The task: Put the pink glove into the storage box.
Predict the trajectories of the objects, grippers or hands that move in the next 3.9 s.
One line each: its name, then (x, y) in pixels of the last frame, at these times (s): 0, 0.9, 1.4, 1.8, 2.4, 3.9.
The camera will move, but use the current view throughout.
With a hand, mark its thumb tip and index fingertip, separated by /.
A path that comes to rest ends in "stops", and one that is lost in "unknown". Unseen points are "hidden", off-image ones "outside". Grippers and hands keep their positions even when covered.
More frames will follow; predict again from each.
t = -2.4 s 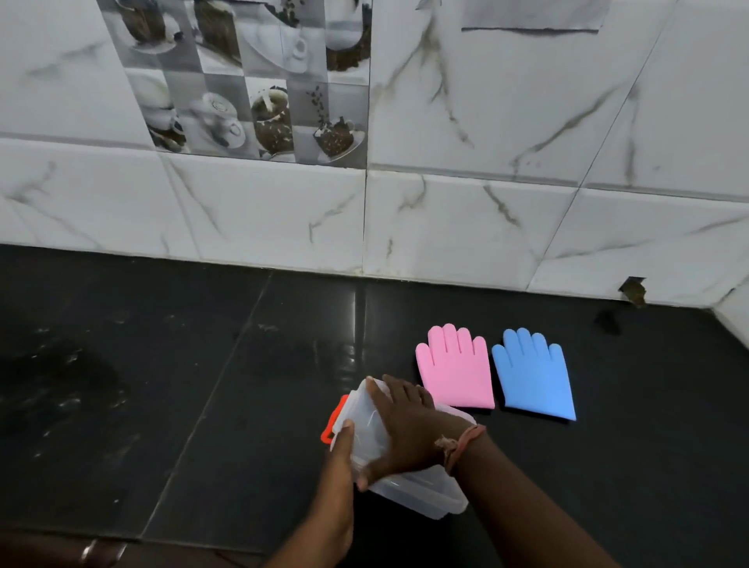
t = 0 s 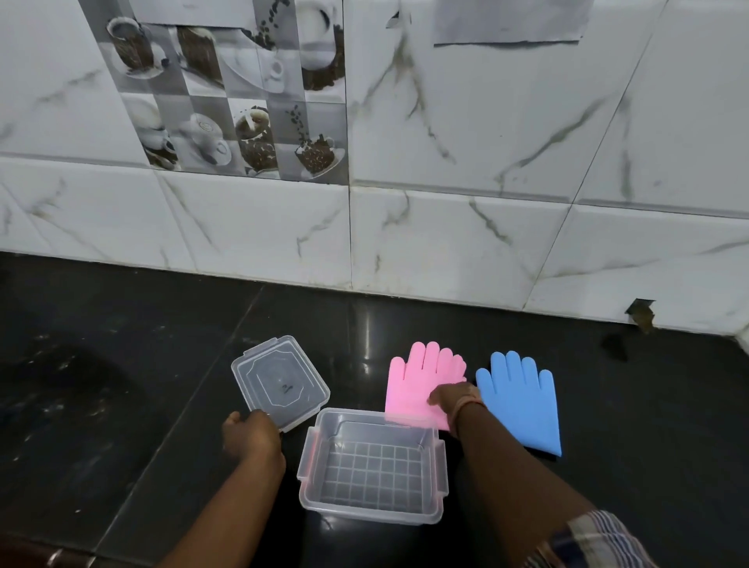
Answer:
clear plastic storage box: (373, 467) (373, 467) (373, 467) (373, 467) (373, 467) (344, 465)
pink rubber glove: (424, 386) (364, 403) (375, 456) (372, 452) (365, 465) (352, 471)
left hand: (259, 414)/(244, 410) (353, 403)/(366, 390) (352, 447)/(360, 435) (334, 426)/(339, 408) (337, 444)/(331, 406) (320, 466)/(323, 449)
right hand: (430, 395)/(445, 391) (414, 413)/(419, 398) (409, 453)/(421, 433) (407, 450)/(423, 432) (379, 474)/(375, 425) (381, 463)/(381, 459)

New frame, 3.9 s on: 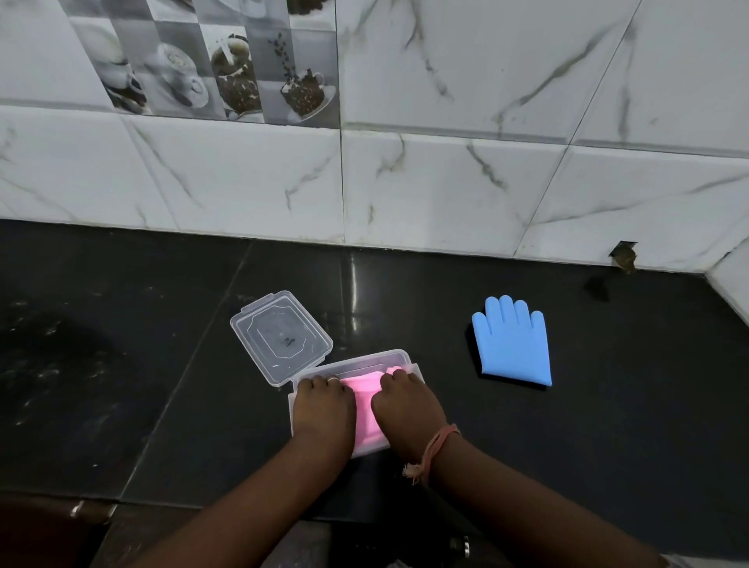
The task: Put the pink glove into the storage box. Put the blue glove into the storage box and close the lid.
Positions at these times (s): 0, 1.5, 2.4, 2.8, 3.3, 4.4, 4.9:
clear plastic storage box: (360, 402) (411, 358) stops
pink rubber glove: (367, 408) (418, 355) stops
blue rubber glove: (511, 342) (511, 342) (495, 310) (399, 321) (401, 324) (404, 326) (417, 342)
left hand: (332, 408)/(333, 393) (377, 335)/(384, 329) (396, 299)/(399, 305) (397, 293)/(412, 304) (388, 317)/(405, 308) (386, 313)/(401, 307) (391, 316)/(394, 321)
right hand: (391, 401)/(390, 398) (459, 323)/(455, 324) (499, 314)/(507, 307) (421, 363)/(402, 331) (426, 322)/(443, 305) (428, 331)/(454, 305) (432, 344)/(449, 328)

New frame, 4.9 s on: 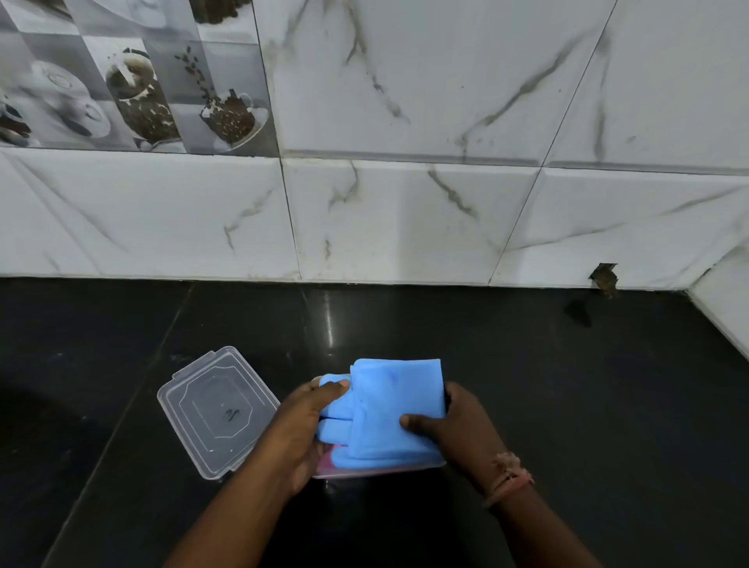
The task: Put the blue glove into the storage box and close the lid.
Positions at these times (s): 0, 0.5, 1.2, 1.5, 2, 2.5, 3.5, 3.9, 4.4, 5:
clear plastic storage box: (377, 445) (377, 445) (375, 439) (372, 434) (368, 426) (368, 425) (380, 411) stops
clear plastic lid: (219, 411) (219, 411) (219, 411) (219, 411) (219, 411) (219, 411) (219, 411) (219, 411) (220, 406) (263, 299)
blue rubber glove: (384, 412) (378, 419) (374, 426) (379, 423) (381, 427) (378, 427) (383, 411) (380, 408) (364, 416) (379, 410)
left hand: (349, 389)/(354, 390) (337, 414)/(339, 389) (332, 414)/(339, 399) (342, 419)/(358, 378) (362, 439)/(375, 380) (361, 445)/(369, 390) (348, 419)/(357, 403) (357, 417)/(359, 392) (282, 427)/(275, 415) (240, 298)/(233, 301)
right hand: (400, 421)/(420, 395) (393, 415)/(425, 373) (401, 416)/(424, 371) (392, 419)/(423, 366) (392, 434)/(377, 394) (386, 433)/(369, 394) (409, 412)/(394, 396) (396, 403)/(391, 387) (360, 377)/(364, 367) (377, 323)/(380, 327)

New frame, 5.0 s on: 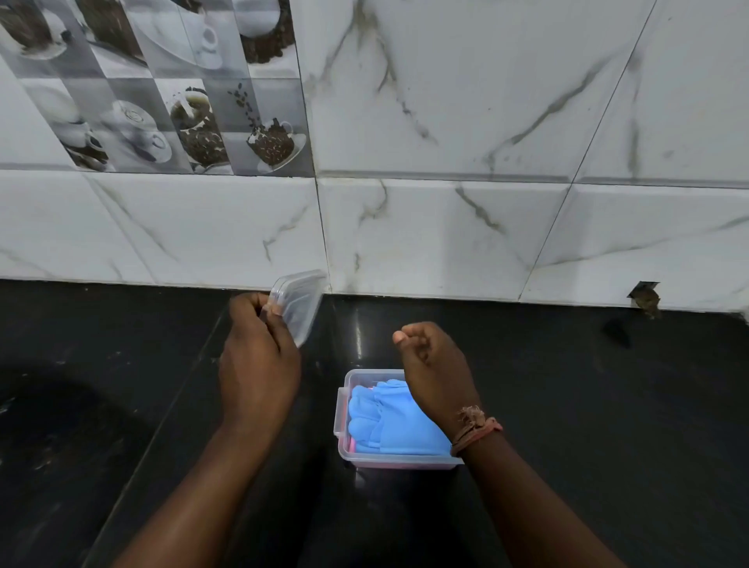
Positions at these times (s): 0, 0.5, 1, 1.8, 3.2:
clear plastic storage box: (400, 419) (400, 419) (403, 421) (405, 420) (421, 306)
clear plastic lid: (295, 307) (388, 386) (404, 413) (405, 414) (421, 300)
pink rubber glove: (353, 447) (353, 447) hidden hidden (419, 328)
blue rubber glove: (393, 418) (393, 418) (393, 418) (405, 415) (423, 287)
left hand: (274, 305)/(268, 308) (320, 354)/(335, 360) (341, 391)/(349, 387) (344, 396)/(350, 404) (380, 294)/(375, 291)
right hand: (400, 333)/(403, 337) (448, 370)/(454, 355) (462, 394)/(468, 383) (458, 399)/(461, 404) (461, 300)/(477, 301)

